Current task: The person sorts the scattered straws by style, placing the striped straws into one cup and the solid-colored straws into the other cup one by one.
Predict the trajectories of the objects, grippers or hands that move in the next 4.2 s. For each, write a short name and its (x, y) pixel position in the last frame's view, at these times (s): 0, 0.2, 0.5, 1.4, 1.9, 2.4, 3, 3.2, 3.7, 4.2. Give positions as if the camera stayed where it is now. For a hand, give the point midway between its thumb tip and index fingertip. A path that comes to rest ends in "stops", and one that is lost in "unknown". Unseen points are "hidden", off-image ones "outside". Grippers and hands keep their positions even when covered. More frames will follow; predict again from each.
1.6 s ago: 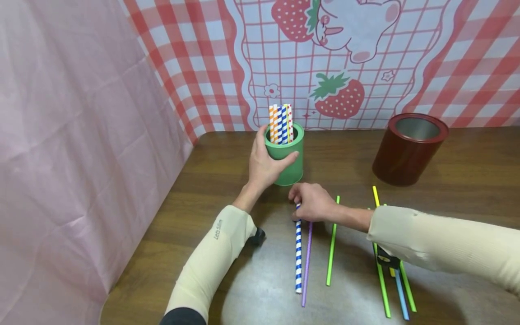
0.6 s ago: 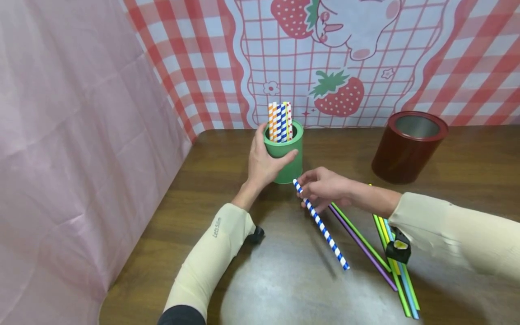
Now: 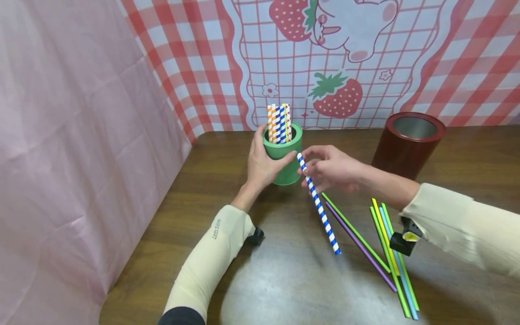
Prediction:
blue and white striped straw: (318, 204) (317, 197) (313, 173) (303, 90) (300, 104) (294, 122) stops
right hand: (308, 166) (307, 158) (308, 134) (316, 55) (310, 72) (300, 102) (296, 113) (296, 115) (296, 113) (315, 110)

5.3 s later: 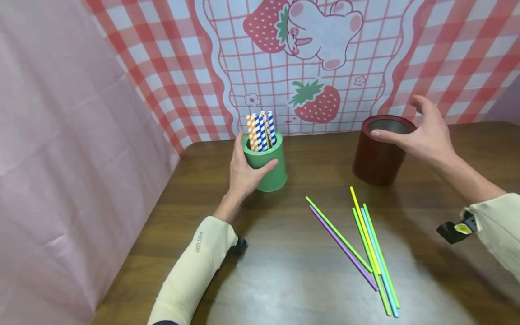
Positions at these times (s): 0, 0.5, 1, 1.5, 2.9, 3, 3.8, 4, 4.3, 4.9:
purple straw: (343, 247) (343, 247) (343, 247) (343, 247) (321, 248) (309, 246) (316, 208) (326, 185) (333, 150) (330, 113)
left hand: (263, 145) (264, 146) (303, 188) (318, 210) (322, 211) (321, 211) (327, 164) (327, 143) (318, 115) (302, 92)
right hand: (398, 113) (406, 125) (392, 140) (392, 132) stops

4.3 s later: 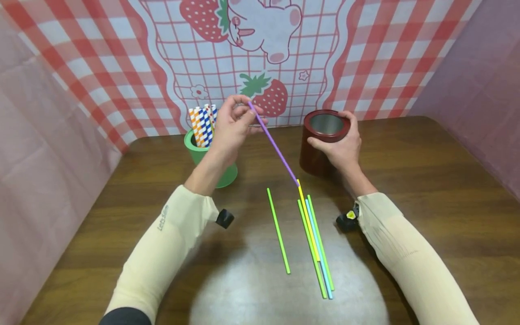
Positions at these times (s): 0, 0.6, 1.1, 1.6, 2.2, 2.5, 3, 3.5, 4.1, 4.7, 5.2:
purple straw: (274, 144) (268, 106) (285, 102) (304, 110) (319, 119) (323, 121) (318, 107) (303, 114) (311, 124) stops
left hand: (258, 108) (241, 84) (262, 78) (289, 85) (314, 98) (320, 104) (323, 106) (312, 103) (290, 115) (276, 176) (276, 193)

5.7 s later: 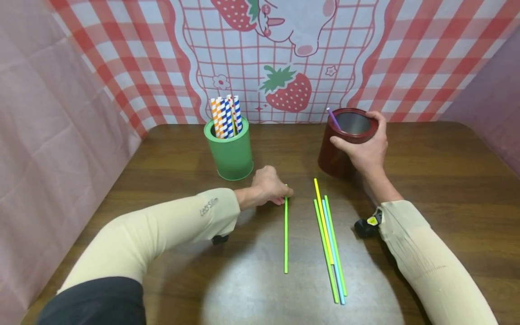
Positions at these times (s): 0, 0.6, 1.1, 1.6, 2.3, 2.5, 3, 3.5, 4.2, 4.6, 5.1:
green straw: (286, 232) (295, 202) (307, 137) (316, 96) (322, 98) (328, 106) (335, 118) stops
left hand: (291, 193) (299, 164) (302, 100) (301, 62) (311, 72) (319, 85) (330, 102) (335, 110) (333, 131) (323, 168) (324, 197)

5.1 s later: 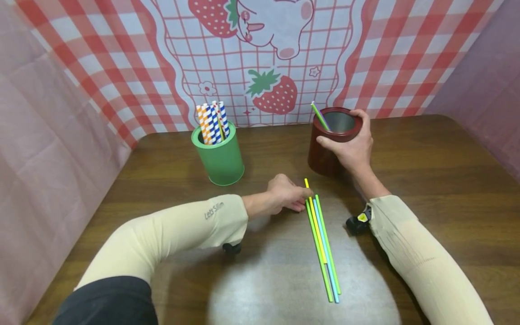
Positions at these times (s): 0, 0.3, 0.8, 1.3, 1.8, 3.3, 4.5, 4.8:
green straw: (318, 250) (318, 250) (294, 255) (293, 236) (307, 180) (317, 110) (324, 120) (324, 120)
left hand: (313, 196) (313, 203) (311, 210) (309, 188) (306, 129) (306, 77) (317, 110) (314, 127)

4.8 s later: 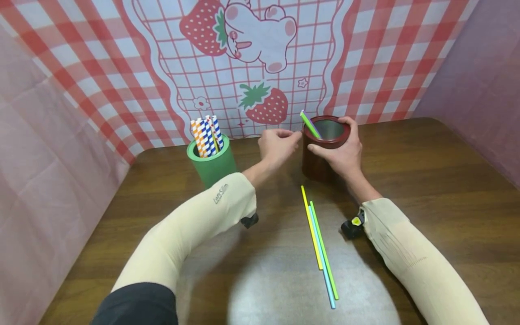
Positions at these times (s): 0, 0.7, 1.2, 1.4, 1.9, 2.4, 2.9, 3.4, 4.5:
yellow straw: (311, 227) (311, 227) (312, 227) (310, 228) (299, 224) (303, 179) (304, 140) (298, 111) (304, 122)
left hand: (303, 135) (309, 178) (307, 188) (307, 190) (306, 184) (298, 138) (285, 100) (273, 81) (293, 105)

